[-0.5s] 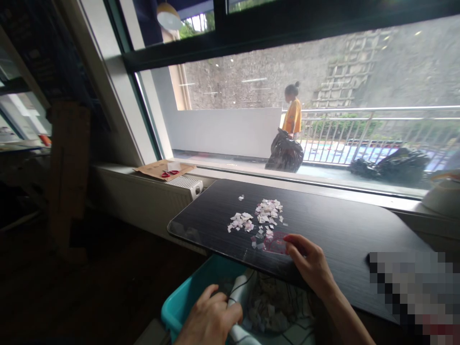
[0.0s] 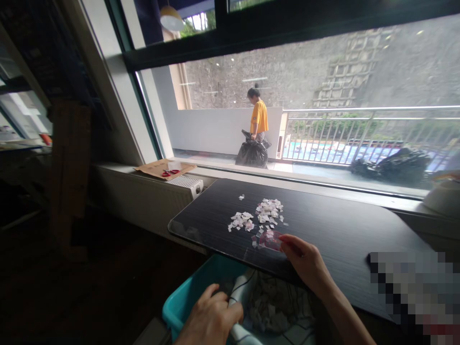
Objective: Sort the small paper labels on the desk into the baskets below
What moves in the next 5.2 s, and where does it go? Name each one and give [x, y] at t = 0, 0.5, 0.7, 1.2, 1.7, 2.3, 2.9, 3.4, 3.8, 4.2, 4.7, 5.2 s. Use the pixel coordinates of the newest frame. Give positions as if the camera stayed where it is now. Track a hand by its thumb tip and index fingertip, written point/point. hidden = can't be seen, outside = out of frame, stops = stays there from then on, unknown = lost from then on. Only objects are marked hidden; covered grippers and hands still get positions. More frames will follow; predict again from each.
pink transparent protractor: [270, 241] [274, 239] [269, 247] [268, 248] [268, 243] [265, 235] [263, 239] [261, 252] [256, 257] [282, 230] [278, 235] [278, 236]
teal plastic basket: [201, 299] [201, 299] [209, 298] [226, 294] [226, 294] [226, 294] [227, 294] [225, 295] [226, 295] [210, 296] stops
white basket with black grid lines: [272, 311] [273, 312] [281, 313] [298, 317] [298, 318] [297, 318] [297, 319] [296, 317] [296, 317] [283, 314] stops
small bunch of grey labels: [257, 244] [257, 244] [256, 247] [253, 251] [252, 251] [251, 250] [251, 250] [245, 258] hidden hidden hidden hidden
small bunch of white and grey labels: hidden hidden hidden hidden hidden hidden hidden hidden hidden [267, 234] [263, 243] [264, 241]
right hand: [282, 245]/[279, 240] [285, 244]/[281, 239] [283, 248]/[278, 244] [281, 248]/[276, 245] [280, 247]/[276, 242] [277, 239]/[273, 236] [275, 244]/[271, 239] [274, 251]/[269, 248] [268, 256]/[263, 255] [294, 233]/[292, 228] [289, 237]/[286, 233] [290, 238]/[286, 235]

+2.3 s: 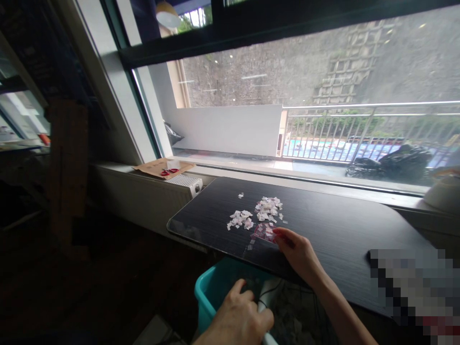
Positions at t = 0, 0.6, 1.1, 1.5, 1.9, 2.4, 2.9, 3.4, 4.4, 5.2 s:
pink transparent protractor: [264, 233] [262, 237] [260, 250] [255, 255] [282, 228] [277, 233] [278, 234] [277, 235] [279, 231] [274, 239]
teal plastic basket: [226, 292] [226, 292] [224, 293] [225, 293] [209, 295] stops
white basket with black grid lines: [296, 315] [296, 316] [295, 315] [296, 315] [282, 311] stops
small bunch of grey labels: [251, 245] [251, 245] [244, 256] hidden hidden hidden hidden hidden hidden hidden
small bunch of white and grey labels: hidden hidden hidden hidden [267, 232] [262, 241] [263, 239] [262, 241] [263, 241] [261, 246]
left hand: [262, 332]/[259, 330] [263, 334]/[261, 330] [259, 334]/[259, 328] [261, 336]/[260, 328] [252, 342]/[245, 328] [250, 343]/[248, 320] outside/[243, 329] outside/[245, 328] outside/[244, 331] outside/[245, 331]
right hand: [276, 238]/[272, 234] [274, 242]/[270, 238] [273, 249]/[268, 246] [267, 255]/[262, 253] [293, 231]/[291, 226] [289, 235]/[285, 231] [289, 236]/[285, 233] [289, 237]/[285, 232] [290, 235]/[287, 231] [287, 240]/[282, 236]

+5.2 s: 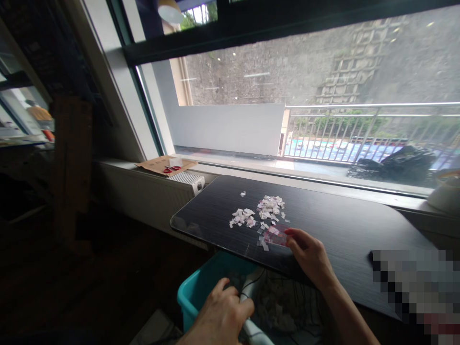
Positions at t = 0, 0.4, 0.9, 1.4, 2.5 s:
pink transparent protractor: [276, 237] [278, 241] [286, 234] [274, 251] [275, 245]
teal plastic basket: [212, 291] [215, 292] [226, 290] stops
white basket with black grid lines: [284, 308] [288, 310] [299, 312] stops
small bunch of white and grey labels: [263, 243] [263, 248] [262, 250] [260, 258] hidden
left hand: [253, 341]/[247, 326] [252, 340]/[251, 325] [263, 340]/[263, 325] outside/[266, 323] outside/[263, 320]
right hand: [289, 238]/[284, 235] [290, 238]/[285, 235] [297, 235]/[292, 233] [287, 245]/[280, 245] [290, 240]/[284, 240]

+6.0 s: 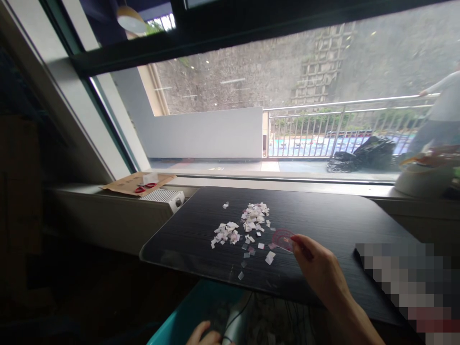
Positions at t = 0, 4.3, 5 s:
pink transparent protractor: [283, 241] [276, 246] [276, 247]

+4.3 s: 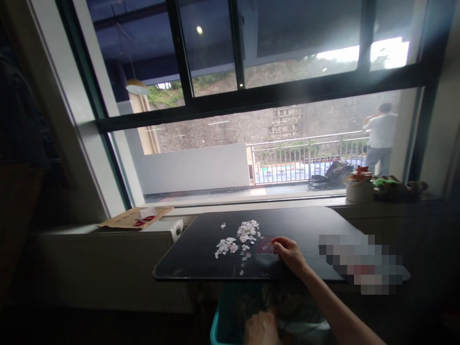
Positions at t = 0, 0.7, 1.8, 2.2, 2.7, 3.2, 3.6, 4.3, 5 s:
pink transparent protractor: [266, 246] [266, 247] [266, 249] [262, 249] [252, 260] [252, 259] [252, 261] [250, 264] [255, 262]
teal plastic basket: [241, 314] [242, 318] [243, 322] stops
left hand: outside/[276, 323] [271, 332]/[280, 326] unknown
right hand: [275, 244]/[271, 245] [274, 245]/[271, 246] [274, 246]/[271, 247] [270, 248]/[268, 248] [261, 254]/[259, 254] [260, 256]/[258, 257] [260, 257]/[257, 258] [258, 263]/[255, 264] [264, 258]/[260, 258]

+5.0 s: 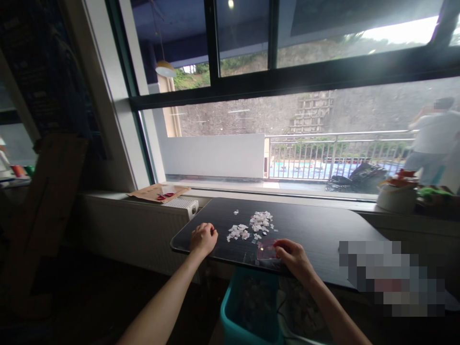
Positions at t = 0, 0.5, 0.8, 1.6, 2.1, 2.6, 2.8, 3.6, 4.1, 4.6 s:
pink transparent protractor: [267, 250] [262, 250] [262, 250] [269, 239] [264, 242] [262, 244] [261, 245] [262, 246] [261, 253] [265, 250]
small white paper labels: hidden hidden hidden [258, 244] [256, 252] [256, 252] [254, 252] [254, 258] [254, 264] hidden

